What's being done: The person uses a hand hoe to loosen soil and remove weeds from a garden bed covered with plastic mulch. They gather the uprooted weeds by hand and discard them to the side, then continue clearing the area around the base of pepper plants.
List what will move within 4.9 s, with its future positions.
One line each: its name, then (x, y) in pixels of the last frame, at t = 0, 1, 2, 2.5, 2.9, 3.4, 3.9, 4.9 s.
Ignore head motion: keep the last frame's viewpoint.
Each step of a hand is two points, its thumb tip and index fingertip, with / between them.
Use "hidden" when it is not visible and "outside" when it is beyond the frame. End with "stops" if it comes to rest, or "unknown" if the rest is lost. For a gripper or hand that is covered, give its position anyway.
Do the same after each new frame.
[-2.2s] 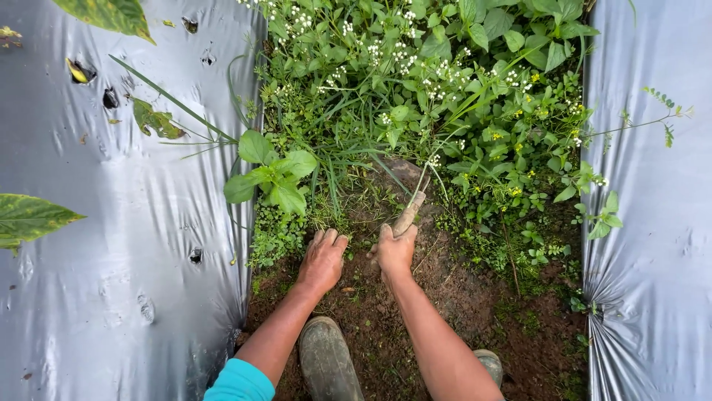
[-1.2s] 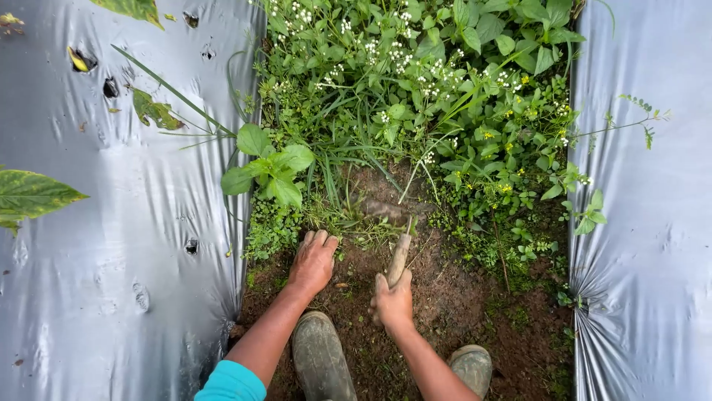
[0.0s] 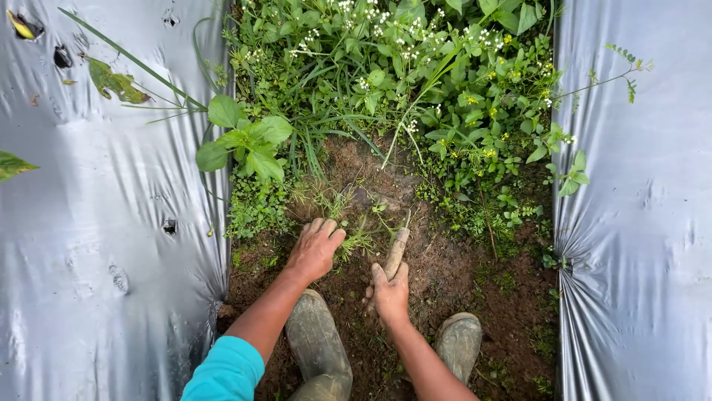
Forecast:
hand hoe with wooden handle: (402, 235) (371, 190) (366, 170) (360, 211) (353, 184) (350, 180) (372, 227) (352, 223)
bunch of green weeds: (349, 237) (306, 218) (304, 217) (310, 226) (310, 229) (310, 231) (310, 228) (315, 236)
left hand: (324, 242)/(340, 240) (294, 242)/(304, 228) (298, 250)/(302, 233) (299, 251)/(302, 235) (298, 253)/(302, 237) (298, 256)/(303, 240) (287, 242)/(302, 234) (292, 253)/(311, 221)
right hand: (377, 266)/(384, 269) (352, 229)/(363, 226) (353, 211)/(361, 208) (353, 256)/(359, 248) (336, 225)/(344, 221) (332, 223)/(340, 213) (352, 266)/(362, 262) (334, 265)/(343, 255)

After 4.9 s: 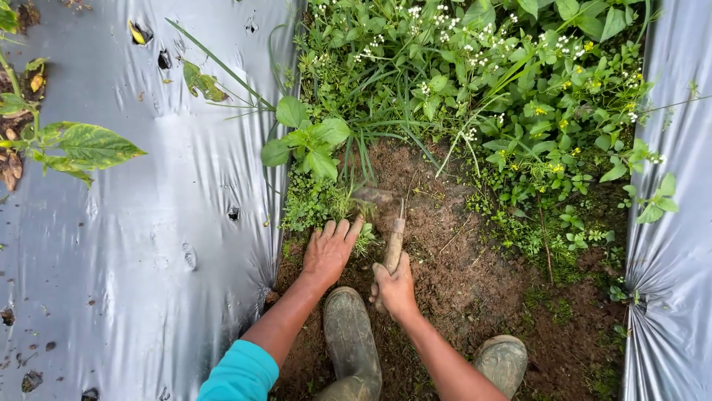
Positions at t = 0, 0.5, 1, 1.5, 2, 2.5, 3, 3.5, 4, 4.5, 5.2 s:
hand hoe with wooden handle: (398, 226) (436, 239) (408, 201) (409, 196) (413, 247) (454, 252) (462, 250) (462, 250) (462, 251) (467, 255) (460, 250)
bunch of green weeds: (360, 235) (353, 233) (368, 226) (365, 233) (370, 263) (386, 272) (365, 237) (373, 197) (371, 254) (409, 267) (368, 197)
left hand: (337, 249)/(358, 220) (324, 236)/(334, 227) (337, 234)/(357, 216) (345, 238)/(350, 227) (343, 272)/(353, 260) (362, 272)/(372, 261) (339, 245)/(350, 235) (347, 209)/(358, 195) (355, 274)/(363, 245) (379, 265)/(407, 252) (340, 210)/(353, 191)
right hand: (377, 266)/(386, 257) (405, 273)/(415, 268) (386, 239)/(397, 235) (395, 238)/(406, 234) (403, 291)/(414, 273) (428, 291)/(437, 287) (435, 284)/(446, 280) (436, 285)/(443, 281) (434, 285)/(442, 278) (438, 283)/(446, 288) (428, 281)/(439, 279)

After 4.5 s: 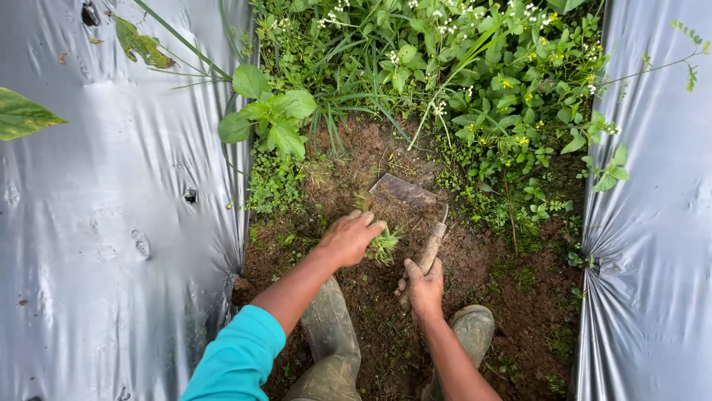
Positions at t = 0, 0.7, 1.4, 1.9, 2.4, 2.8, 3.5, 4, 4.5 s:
hand hoe with wooden handle: (438, 229) (431, 225) (412, 210) (341, 150) (317, 148) (317, 147) (325, 161) (320, 155) (322, 188)
bunch of green weeds: (382, 244) (338, 175) (282, 125) (274, 177) (270, 170) (271, 172) (273, 193) (272, 209) (273, 219)
left hand: (352, 243)/(380, 229) (310, 189)/(322, 170) (251, 138)/(264, 121) (291, 195)/(289, 186) (291, 193)/(290, 183) (288, 199)/(289, 190) (285, 219)/(290, 208) (286, 235)/(290, 220) (286, 247)/(290, 232)
right hand: (411, 258)/(418, 262) (401, 257)/(412, 254) (383, 243)/(392, 238) (328, 180)/(326, 177) (312, 196)/(316, 184) (314, 199)/(318, 192) (319, 211)/(328, 193) (319, 199)/(326, 188) (319, 235)/(328, 207)

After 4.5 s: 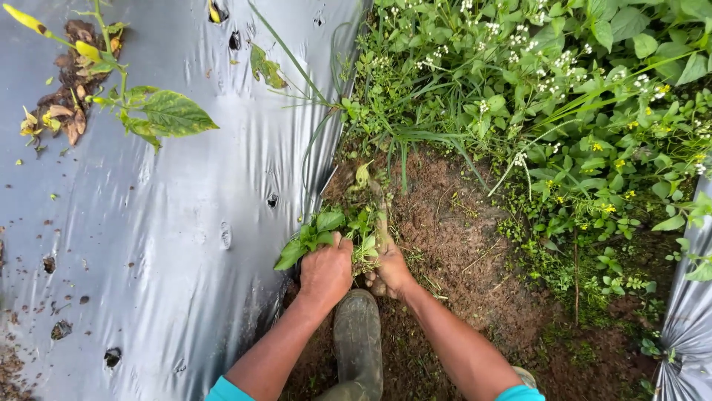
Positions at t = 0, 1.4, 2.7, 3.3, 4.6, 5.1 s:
hand hoe with wooden handle: (380, 212) (382, 216) (390, 239) (425, 247) (452, 216) (437, 227)
bunch of green weeds: (333, 234) (332, 262) (340, 254) (351, 255) (366, 279) (357, 282)
left hand: (340, 263)/(346, 249) (334, 296)/(346, 285) (334, 284)/(344, 261) (341, 269)/(351, 254) (368, 288)/(378, 281) (352, 296)/(366, 275)
right hand: (368, 257)/(382, 231) (374, 265)/(381, 240) (381, 290)/(385, 278) (408, 288)/(419, 286) (424, 243)/(435, 247) (411, 262)/(416, 254)

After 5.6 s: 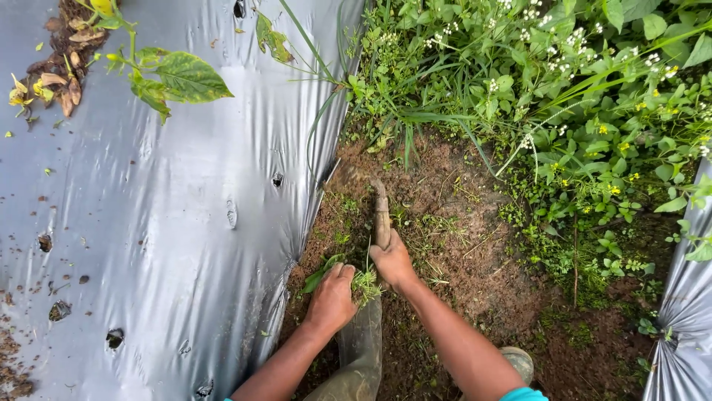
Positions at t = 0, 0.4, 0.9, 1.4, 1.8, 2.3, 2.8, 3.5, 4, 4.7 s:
hand hoe with wooden handle: (380, 203) (377, 218) (379, 206) (374, 201) (368, 221) (365, 255) (381, 250) (511, 243) (546, 257) (546, 256)
bunch of green weeds: (350, 278) (349, 283) (348, 292) (349, 314) (345, 318) (335, 337) (339, 337) (356, 260) (386, 208) (416, 266)
left hand: (359, 303)/(352, 268) (356, 308)/(352, 273) (356, 324)/(355, 287) (350, 343)/(347, 306) (347, 342)/(344, 307) (336, 360)/(337, 324) (333, 359)/(338, 333) (349, 277)/(377, 244) (371, 215)/(391, 196) (411, 279)/(432, 271)
right hand: (372, 249)/(376, 234) (370, 269)/(375, 261) (369, 252)/(378, 233) (353, 240)/(362, 233) (347, 263)/(358, 250) (347, 299)/(355, 295) (357, 291)/(362, 289) (519, 307)/(542, 286) (526, 305)/(546, 301) (523, 305)/(546, 299)

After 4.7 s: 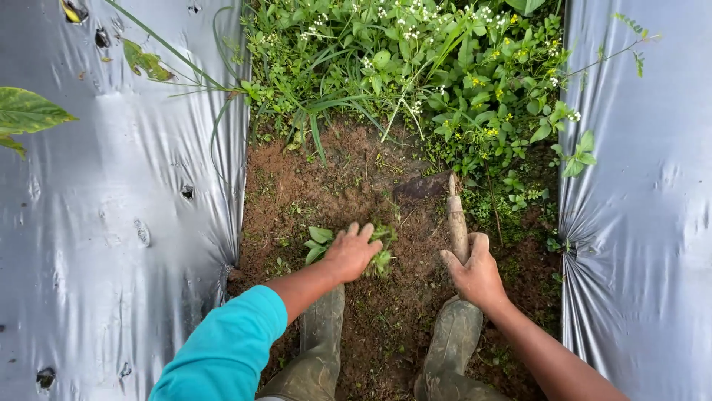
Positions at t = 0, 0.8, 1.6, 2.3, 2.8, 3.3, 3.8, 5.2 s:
hand hoe with wooden handle: (453, 205) (455, 199) (465, 199) (466, 201) (467, 208) (468, 208) (469, 211) (476, 219)
bunch of green weeds: (354, 245) (315, 207) (353, 241) (349, 184) (296, 242) (352, 245) (328, 219) (392, 237)
left hand: (350, 258)/(370, 246) (312, 218)/(333, 196) (364, 266)/(385, 256) (348, 200)/(374, 181) (300, 260)/(327, 234) (351, 255)/(373, 239) (328, 233)/(343, 212) (386, 243)/(413, 241)
right hand: (441, 253)/(463, 244) (446, 248)/(468, 238) (456, 241)/(476, 235) (450, 245)/(475, 239) (453, 252)/(476, 246) (451, 252)/(476, 244) (458, 253)/(477, 245) (466, 254)/(469, 261)

